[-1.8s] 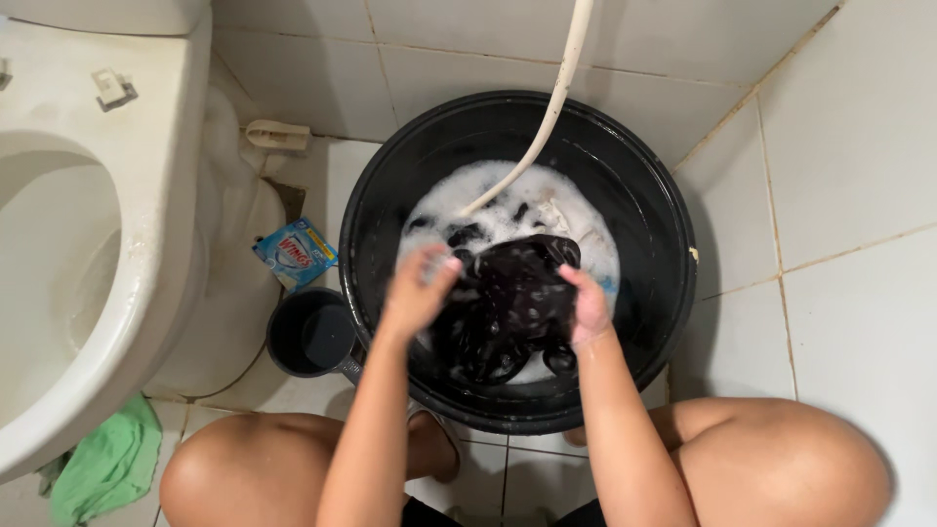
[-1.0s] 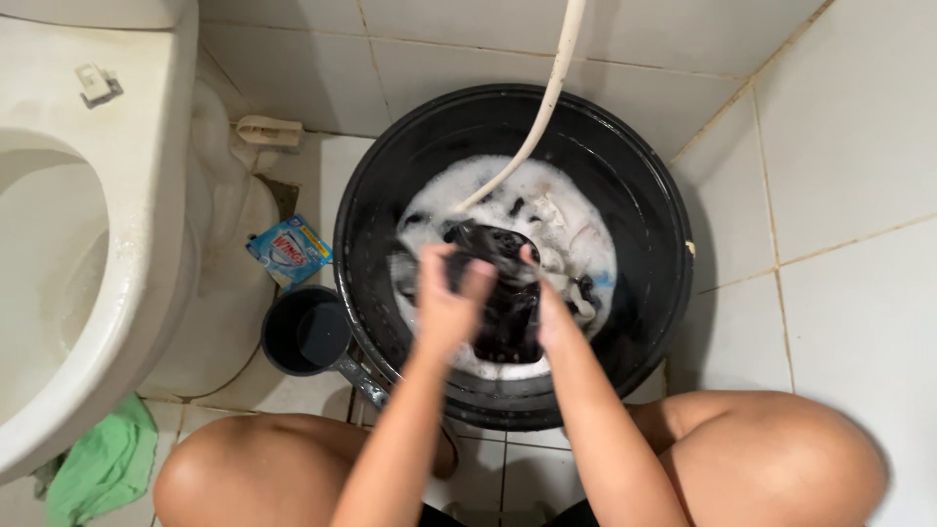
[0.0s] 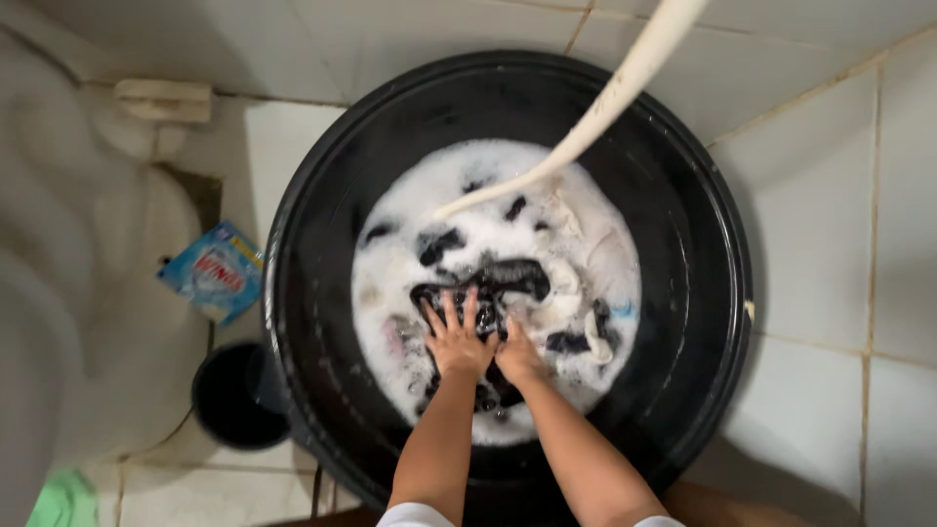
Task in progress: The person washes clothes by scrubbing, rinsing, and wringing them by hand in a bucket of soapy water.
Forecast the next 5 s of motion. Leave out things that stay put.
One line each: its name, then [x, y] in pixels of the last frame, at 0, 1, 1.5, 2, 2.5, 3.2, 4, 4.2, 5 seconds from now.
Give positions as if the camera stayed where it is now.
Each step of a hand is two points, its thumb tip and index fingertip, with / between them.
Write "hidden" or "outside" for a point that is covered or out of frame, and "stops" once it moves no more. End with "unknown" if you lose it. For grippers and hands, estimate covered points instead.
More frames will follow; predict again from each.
black wet garment: [483, 307] [541, 291] [590, 358] [555, 350] [513, 354] [520, 378] [494, 321] [498, 345] [517, 336]
left hand: [496, 333]/[471, 284] [482, 307]/[454, 284] [573, 324]/[576, 295] [583, 359]/[553, 377] [373, 317]/[419, 311] [513, 326]/[485, 331] [503, 348]/[497, 301] [501, 345]/[491, 293] [524, 329]/[478, 283]
right hand: [503, 342]/[511, 302] [620, 297]/[588, 266] [581, 303]/[555, 278] [575, 328]/[538, 316] [625, 281]/[606, 270] [544, 297]/[527, 291] [507, 344]/[513, 312] [508, 343]/[518, 333] [530, 271]/[507, 254]

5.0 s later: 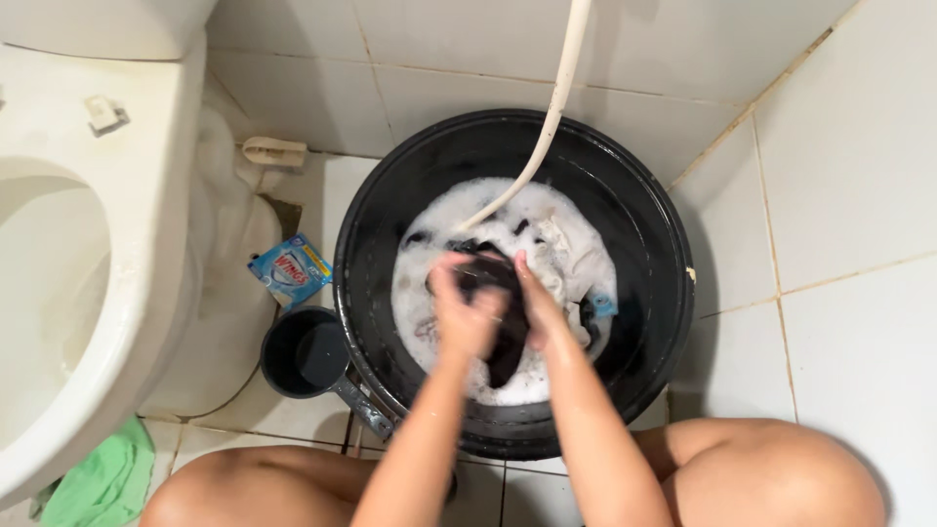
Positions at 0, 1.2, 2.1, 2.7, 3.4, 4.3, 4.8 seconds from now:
black wet garment: [498, 310] [500, 335] [489, 304] [493, 327] [480, 317] [494, 314] [525, 277]
left hand: [497, 290]/[468, 258] [481, 262]/[472, 270] [461, 301]/[462, 289] [496, 276]/[483, 291] [503, 346]/[481, 301] [503, 320]/[489, 287] [525, 272]/[520, 227]
right hand: [510, 271]/[496, 264] [510, 274]/[502, 279] [515, 275]/[509, 282] [508, 279]/[498, 292] [502, 337]/[507, 281] [505, 310]/[499, 289] [525, 271]/[540, 219]

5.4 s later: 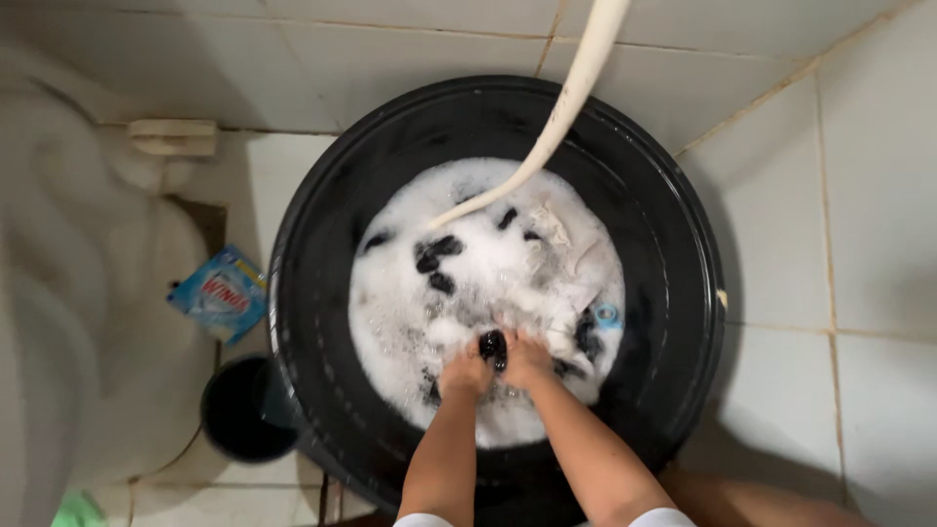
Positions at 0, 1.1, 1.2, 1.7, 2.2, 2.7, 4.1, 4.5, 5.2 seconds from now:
black wet garment: [493, 351] [495, 345] [496, 351] [533, 278] [453, 354] [484, 348] [504, 381] [504, 333] [504, 351]
left hand: [487, 369]/[474, 340] [534, 374]/[481, 291] [537, 369]/[468, 289] [485, 302]/[464, 248] [433, 312]/[450, 274] [516, 311]/[472, 282] [586, 429]/[583, 428] [470, 337]/[453, 349] [484, 316]/[486, 328]
right hand: [504, 389]/[501, 331] [488, 347]/[478, 319] [497, 353]/[496, 339] [658, 250]/[657, 251] [509, 322]/[480, 317] [477, 422]/[507, 271] [519, 309]/[497, 349] [511, 315]/[512, 298] [522, 324]/[521, 317]

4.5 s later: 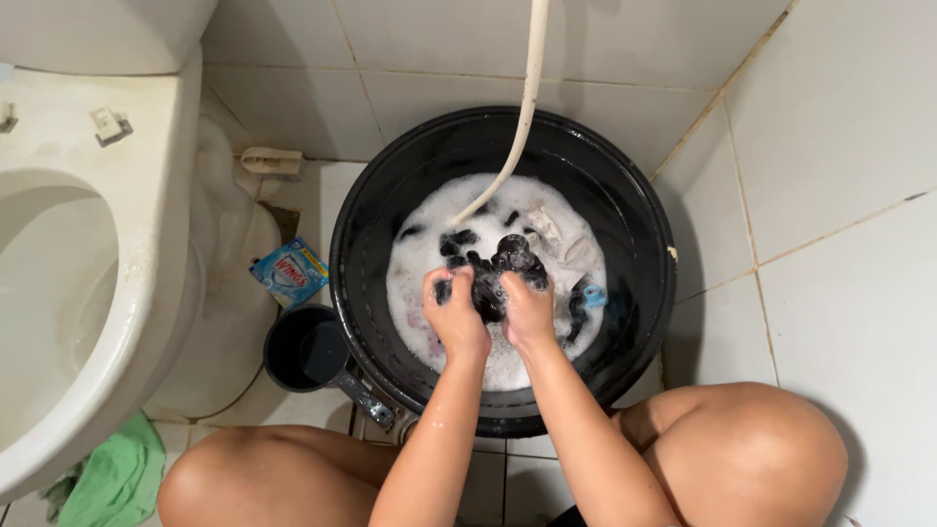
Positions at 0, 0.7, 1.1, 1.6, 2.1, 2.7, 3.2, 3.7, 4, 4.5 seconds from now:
black wet garment: [495, 281] [494, 294] [496, 303] [496, 303] [482, 276] outside hidden outside outside outside
left hand: [470, 272]/[457, 279] [482, 271]/[483, 278] [484, 275]/[485, 284] [485, 278]/[484, 286] [441, 267]/[429, 262] outside unknown
right hand: [502, 276]/[504, 266] [506, 269]/[507, 269] [504, 280]/[504, 284] [506, 280]/[506, 286] [534, 242]/[503, 244] [147, 346]/[147, 323] outside outside outside outside

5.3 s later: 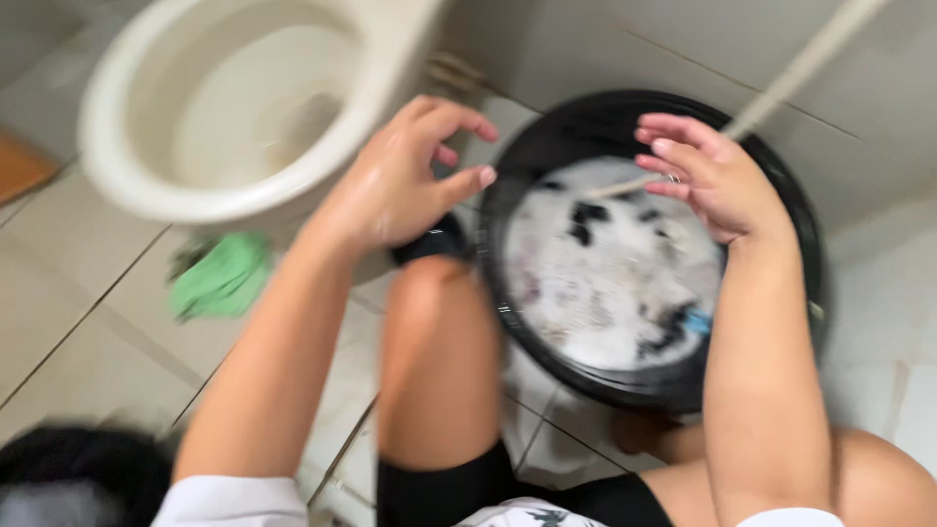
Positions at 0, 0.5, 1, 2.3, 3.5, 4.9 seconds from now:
black sock: hidden hidden hidden [627, 317] [659, 269] [642, 275]
left hand: [480, 176]/[480, 137] [562, 286]/[563, 242] [553, 353]/[548, 347] [544, 321]/[555, 302] [599, 267]/[603, 241] [651, 250]/[650, 245]
right hand: [657, 155]/[644, 129] [644, 318]/[672, 300] [596, 363]/[598, 344] [627, 311]/[628, 324] [755, 266]/[720, 270] [648, 300]/[647, 265]

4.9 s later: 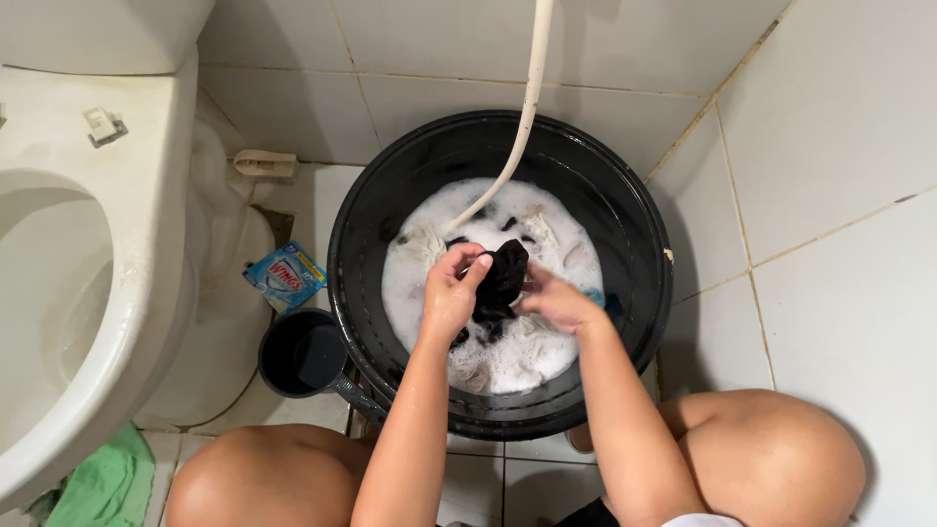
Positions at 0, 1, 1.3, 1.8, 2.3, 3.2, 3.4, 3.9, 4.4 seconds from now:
black sock: [499, 281] [477, 292] [483, 281] [488, 287] [454, 285] [471, 302] [471, 308] [463, 317] [466, 318]
left hand: [488, 260]/[487, 255] [390, 243]/[392, 244] [467, 264]/[471, 253] [475, 261]/[469, 250] [408, 238]/[399, 229] [477, 316]/[478, 310] [461, 321]/[467, 314] [446, 317]/[433, 301] [457, 324]/[454, 314]
right hand: [520, 299]/[509, 263] [513, 277]/[509, 283] [483, 299]/[488, 275] [495, 312]/[496, 288] [491, 313]/[500, 308] [505, 304]/[499, 305] [495, 303]/[492, 302] [472, 308]/[464, 306] [479, 321]/[477, 310]

